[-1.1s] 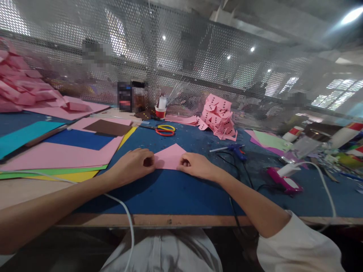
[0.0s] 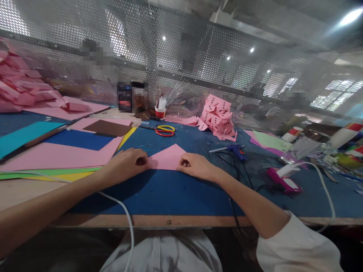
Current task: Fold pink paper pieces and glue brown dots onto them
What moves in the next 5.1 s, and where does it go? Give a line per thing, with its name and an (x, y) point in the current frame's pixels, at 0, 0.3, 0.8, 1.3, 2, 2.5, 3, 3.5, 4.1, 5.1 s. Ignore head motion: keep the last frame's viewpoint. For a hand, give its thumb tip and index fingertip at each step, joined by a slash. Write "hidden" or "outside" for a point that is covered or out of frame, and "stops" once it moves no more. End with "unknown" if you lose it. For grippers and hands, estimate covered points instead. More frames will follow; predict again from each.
left hand: (152, 164)/(145, 166) (152, 165)/(146, 166) (148, 165)/(145, 166) (148, 165)/(143, 165) (145, 164)/(141, 166) (141, 165)/(138, 166) (138, 164)/(137, 165) (141, 160)/(142, 160) (152, 165)/(150, 164) (138, 166)/(142, 163)

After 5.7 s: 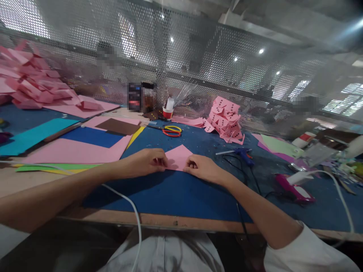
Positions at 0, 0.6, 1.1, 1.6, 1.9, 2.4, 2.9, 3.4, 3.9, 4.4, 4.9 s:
left hand: (165, 167)/(166, 166) (169, 166)/(169, 169) (170, 168)/(167, 170) (165, 168)/(166, 171) (166, 166)/(167, 167) (165, 166)/(164, 166) (158, 166)/(158, 167) (157, 165)/(156, 166) (155, 165)/(154, 166) (152, 165)/(151, 166) (150, 163)/(150, 165)
right hand: (185, 169)/(187, 169) (183, 172)/(184, 168) (183, 172)/(184, 171) (188, 173)/(186, 173) (189, 170)/(188, 171) (190, 171)/(190, 171) (193, 171)/(191, 172) (198, 173)/(195, 174) (206, 175)/(204, 175) (209, 176)/(207, 175) (209, 176)/(207, 175)

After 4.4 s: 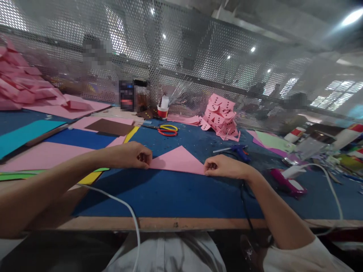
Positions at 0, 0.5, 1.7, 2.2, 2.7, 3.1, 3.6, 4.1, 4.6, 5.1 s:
left hand: (148, 166)/(147, 167) (146, 165)/(146, 166) (145, 165)/(143, 165) (145, 165)/(142, 164) (145, 166)/(141, 164) (146, 166)/(144, 164) (146, 167)/(146, 165) (145, 166)/(148, 166) (158, 168)/(157, 167) (163, 165)/(158, 166)

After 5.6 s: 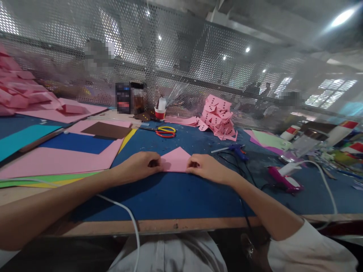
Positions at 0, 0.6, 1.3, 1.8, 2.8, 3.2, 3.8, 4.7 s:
left hand: (163, 167)/(158, 168) (161, 166)/(157, 168) (163, 167)/(163, 167) (162, 168)/(167, 172) (173, 179)/(181, 171) (174, 181)/(184, 172) stops
right hand: (187, 171)/(188, 171) (187, 171)/(189, 170) (187, 171)/(189, 170) (187, 172)/(189, 170) (191, 171)/(191, 171) (192, 171)/(191, 170) (201, 173)/(195, 173) (204, 174)/(199, 173)

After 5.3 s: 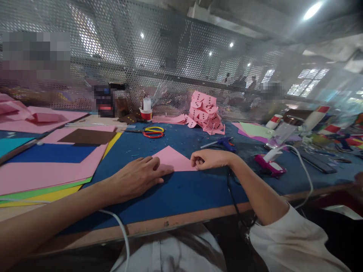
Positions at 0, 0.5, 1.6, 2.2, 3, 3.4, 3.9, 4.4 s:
left hand: (162, 179)/(174, 171) (162, 178)/(174, 171) (162, 179)/(174, 170) (155, 180)/(164, 173) (145, 178)/(148, 176) (139, 179)/(144, 176) (135, 180)/(141, 176) (133, 179)/(138, 177)
right hand: (200, 169)/(193, 168) (205, 169)/(196, 166) (176, 168)/(176, 167) stops

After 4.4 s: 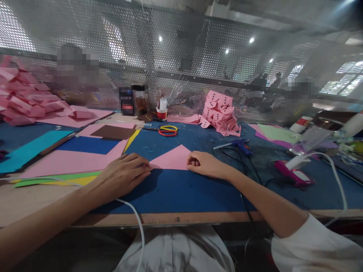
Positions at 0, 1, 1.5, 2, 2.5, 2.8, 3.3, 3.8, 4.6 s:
left hand: (148, 173)/(152, 172) (155, 163)/(147, 166) (151, 164)/(147, 164) (144, 164)/(148, 164) (138, 165)/(146, 164) (135, 164)/(145, 162) (170, 168)/(175, 169) (170, 165)/(173, 167) (170, 165)/(169, 167)

